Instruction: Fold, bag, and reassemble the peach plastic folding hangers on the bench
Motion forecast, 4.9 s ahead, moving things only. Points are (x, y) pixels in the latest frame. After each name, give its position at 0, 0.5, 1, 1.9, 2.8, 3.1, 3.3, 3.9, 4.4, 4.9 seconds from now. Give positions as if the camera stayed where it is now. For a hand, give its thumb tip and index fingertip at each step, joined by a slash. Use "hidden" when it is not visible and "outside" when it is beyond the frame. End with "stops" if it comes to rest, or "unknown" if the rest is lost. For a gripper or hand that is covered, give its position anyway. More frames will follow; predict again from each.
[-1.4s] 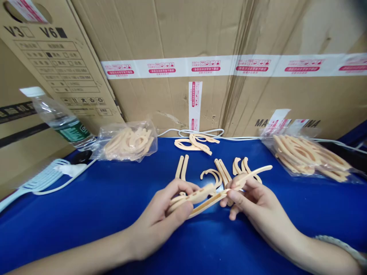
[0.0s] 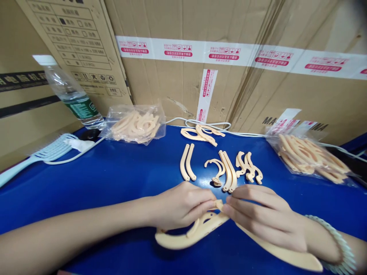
peach folding hanger: (192, 231) (192, 200) (202, 195) (195, 187) (199, 188) (199, 187) (199, 187) (197, 177) (201, 183) (200, 183)
curved peach hanger arm: hidden hidden hidden (275, 179) (236, 178) (236, 172) (237, 169) (235, 161) stops
left hand: (216, 203)/(210, 218) (212, 176)/(218, 180) (209, 177)/(215, 168) (199, 170)/(200, 186) (203, 174)/(203, 190) (203, 174)/(202, 189) (203, 174)/(202, 189) (204, 179)/(206, 171) (204, 180)/(207, 179) (202, 178)/(208, 178)
right hand: (243, 220)/(222, 218) (253, 160)/(249, 155) (243, 168)/(233, 158) (232, 199)/(229, 205) (241, 176)/(240, 185) unknown

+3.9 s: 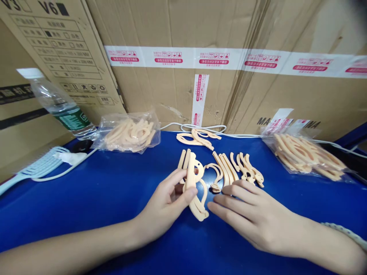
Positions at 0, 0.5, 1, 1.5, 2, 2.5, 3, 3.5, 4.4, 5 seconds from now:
peach folding hanger: (194, 187) (198, 194) (197, 193) (200, 193) (196, 188) (208, 206) (183, 215) (184, 196) (197, 187) (196, 190)
peach hanger end piece: hidden hidden hidden hidden hidden (232, 217) (253, 177) (251, 175) hidden hidden
left hand: (201, 189)/(203, 180) (201, 191)/(204, 188) (199, 188)/(205, 188) (201, 191)/(207, 186) (191, 187)/(202, 176) (199, 208)/(200, 206) (197, 187)/(198, 198) (185, 159)/(181, 168) (189, 167)/(181, 163) (186, 183)/(193, 175)
right hand: (230, 217)/(208, 208) (229, 218)/(211, 212) (225, 224)/(214, 218) (235, 212)/(218, 196) (224, 184)/(221, 187) (213, 207)/(222, 228) (251, 179)/(240, 181) (247, 169)/(258, 180) (219, 198)/(212, 193) (214, 197)/(208, 188)

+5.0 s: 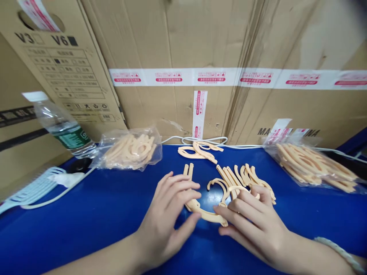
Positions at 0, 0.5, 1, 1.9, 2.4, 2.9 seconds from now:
peach folding hanger: (205, 215) (183, 213) (178, 206) (179, 194) (181, 192) (182, 191)
peach hanger hook: hidden hidden (226, 207) (224, 198) stops
left hand: (193, 206)/(199, 196) (200, 228)/(196, 234) (200, 225)/(186, 229) (175, 213)/(184, 213) (178, 211)/(190, 211) (179, 211)/(194, 212)
right hand: (225, 222)/(217, 211) (207, 235)/(205, 222) (206, 232)/(200, 223) (236, 191)/(222, 182) unknown

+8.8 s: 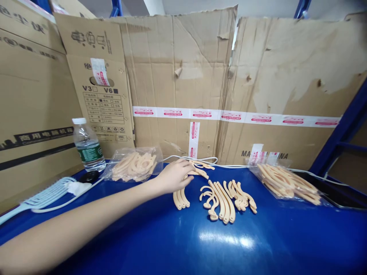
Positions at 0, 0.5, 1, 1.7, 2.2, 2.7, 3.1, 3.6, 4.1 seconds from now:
peach folding hanger: (202, 165) (206, 161) (214, 163) (208, 216) (192, 205) (203, 218) (193, 238) (188, 262) (188, 256)
left hand: (193, 177)/(197, 173) (210, 171)/(211, 166) (214, 170)/(218, 165) (214, 217)/(224, 209) (183, 189)/(184, 187) (197, 225)/(201, 225) (204, 233)/(208, 230) (207, 240)/(207, 260) (206, 228)/(205, 250)

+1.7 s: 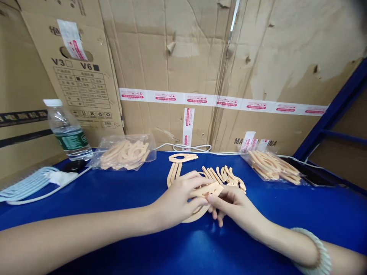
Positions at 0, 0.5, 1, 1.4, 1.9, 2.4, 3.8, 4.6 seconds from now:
peach folding hanger: (202, 199) (186, 189) (196, 201) (187, 219) (182, 241) (182, 236) (191, 210) (189, 201)
left hand: (207, 199)/(217, 192) (177, 174)/(177, 172) (191, 207)/(195, 207) (198, 214)/(201, 211) (201, 220)/(200, 237) (200, 209)/(198, 229) (188, 178)/(201, 190) (194, 187)/(191, 207)
right hand: (206, 195)/(208, 208) (213, 187)/(217, 195) (212, 192)/(219, 196) (210, 206)/(218, 209) (219, 219)/(203, 224) unknown

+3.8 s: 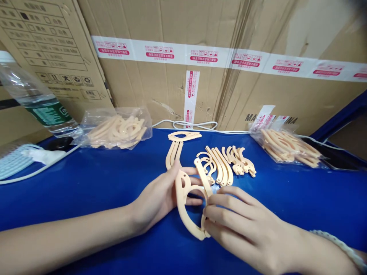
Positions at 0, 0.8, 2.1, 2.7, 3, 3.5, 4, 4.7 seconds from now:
peach folding hanger: (192, 202) (189, 193) (191, 194) (192, 194) (192, 194) (193, 192) (194, 187) (199, 191)
curved peach hanger arm: hidden (258, 174) (232, 165) (232, 165) (230, 164) (229, 158) stops
left hand: (189, 162)/(205, 175) (196, 174)/(191, 196) (199, 174)/(196, 198) (198, 174)/(201, 202) (198, 175)/(199, 200) (202, 196)/(201, 191) (201, 189)/(203, 174) (191, 190)/(206, 175)
right hand: (218, 230)/(206, 233) (244, 189)/(236, 198) (234, 174)/(231, 179) (238, 176)/(236, 182) (233, 181)/(228, 186) (228, 184)/(215, 179) (226, 216)/(205, 208) (226, 188)/(220, 194)

